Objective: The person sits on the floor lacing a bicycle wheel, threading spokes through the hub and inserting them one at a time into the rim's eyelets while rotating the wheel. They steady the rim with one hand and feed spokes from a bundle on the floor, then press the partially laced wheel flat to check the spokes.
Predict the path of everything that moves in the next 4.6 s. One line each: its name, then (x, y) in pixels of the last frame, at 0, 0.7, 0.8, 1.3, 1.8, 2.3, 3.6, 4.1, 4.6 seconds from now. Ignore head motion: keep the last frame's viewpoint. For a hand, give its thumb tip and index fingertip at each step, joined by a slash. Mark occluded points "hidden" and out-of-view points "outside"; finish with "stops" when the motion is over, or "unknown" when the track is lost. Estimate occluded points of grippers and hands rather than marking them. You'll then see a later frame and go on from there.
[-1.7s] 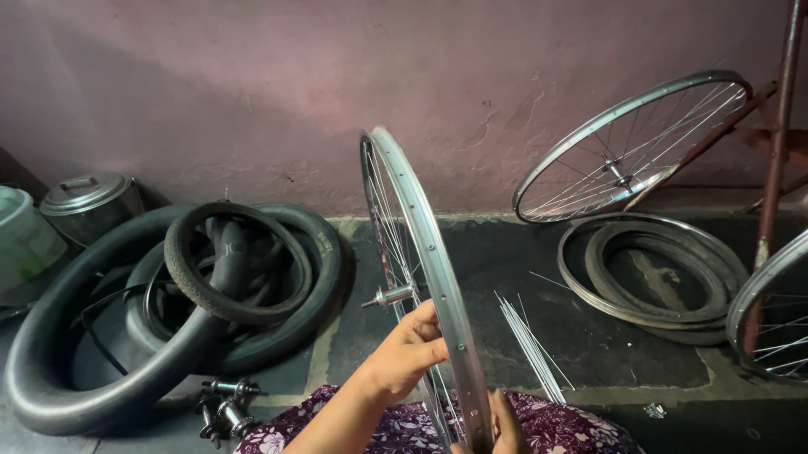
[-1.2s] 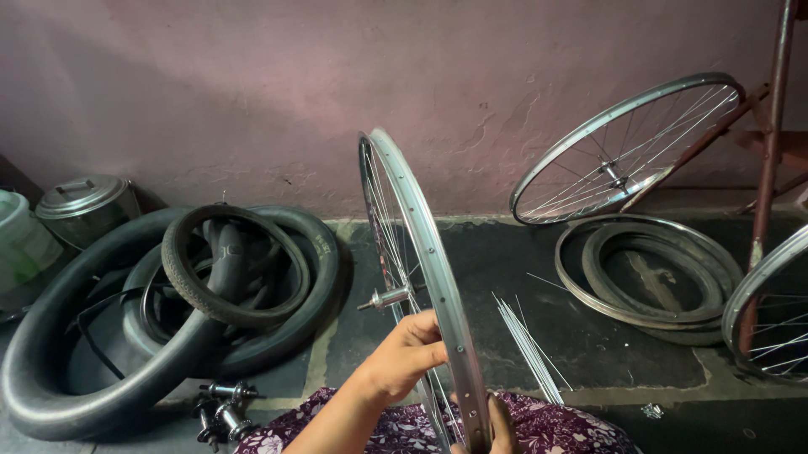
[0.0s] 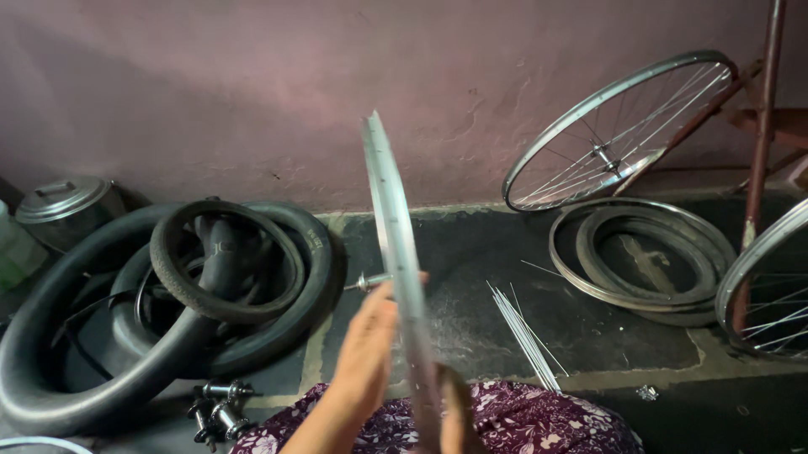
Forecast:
partially laced silver bicycle wheel: (391, 279) (368, 259) (371, 259) (376, 266) (375, 264) (370, 269) (427, 294) (422, 290) (431, 281)
bundle of metal spokes: (525, 338) (526, 337) (523, 333) (522, 331) (569, 343) (547, 304) stops
left hand: (391, 307)/(416, 290) (289, 331)/(277, 262) (289, 341)/(276, 268) (290, 353)/(269, 290) (287, 356)/(265, 287) (344, 370)/(315, 306) (364, 357)/(353, 350) (328, 322)/(330, 334) (330, 321)/(329, 331)
right hand: (403, 415)/(435, 360) (522, 348)/(537, 329) (518, 352)/(534, 332) (519, 354)/(534, 332) (582, 339)/(584, 345) (400, 392)/(411, 380) (526, 340)/(525, 340) (521, 314)/(526, 331) (554, 302)/(556, 318)

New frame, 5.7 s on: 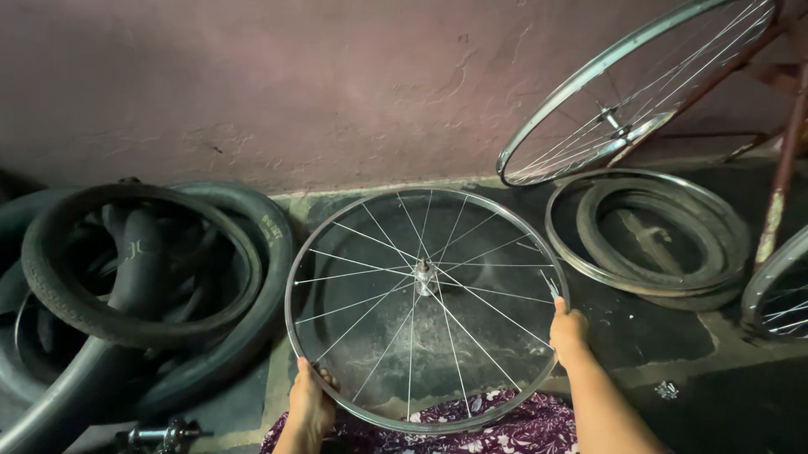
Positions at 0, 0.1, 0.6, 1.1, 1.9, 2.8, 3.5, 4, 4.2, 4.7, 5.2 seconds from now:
left hand: (296, 346)/(318, 354) (294, 342)/(316, 350) (315, 350)/(333, 356) (328, 356)/(343, 363) (314, 340)/(323, 345) (340, 368)/(348, 373) (326, 358)/(336, 364) (332, 356)/(342, 370) (332, 356)/(336, 372) (331, 353)/(330, 354) (336, 357)/(332, 359)
right hand: (558, 289)/(553, 316) (567, 286)/(557, 313) (565, 290)/(568, 322) (556, 298)/(568, 326) (580, 286)/(566, 310) (559, 303)/(576, 319) (414, 300)/(430, 253) (407, 288)/(437, 255) (409, 282)/(449, 256) (425, 301)/(448, 242) (414, 294)/(445, 250)

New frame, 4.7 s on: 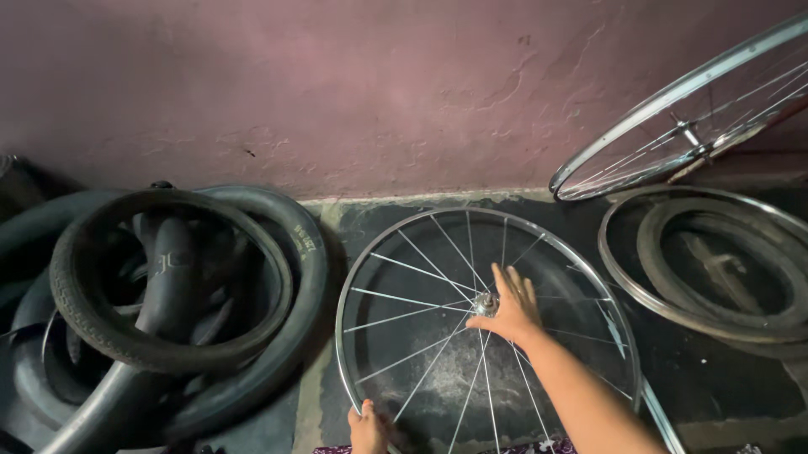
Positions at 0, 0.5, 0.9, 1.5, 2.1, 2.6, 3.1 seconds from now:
left hand: (364, 380)/(361, 379) (368, 383)/(363, 383) (373, 385)/(363, 384) (370, 385)/(358, 380) (380, 388)/(362, 387) stops
right hand: (466, 327)/(493, 264) (454, 319)/(488, 272) (454, 300)/(511, 276) (461, 317)/(497, 271) (455, 308)/(516, 287) (468, 314)/(512, 274) (464, 309)/(517, 286)

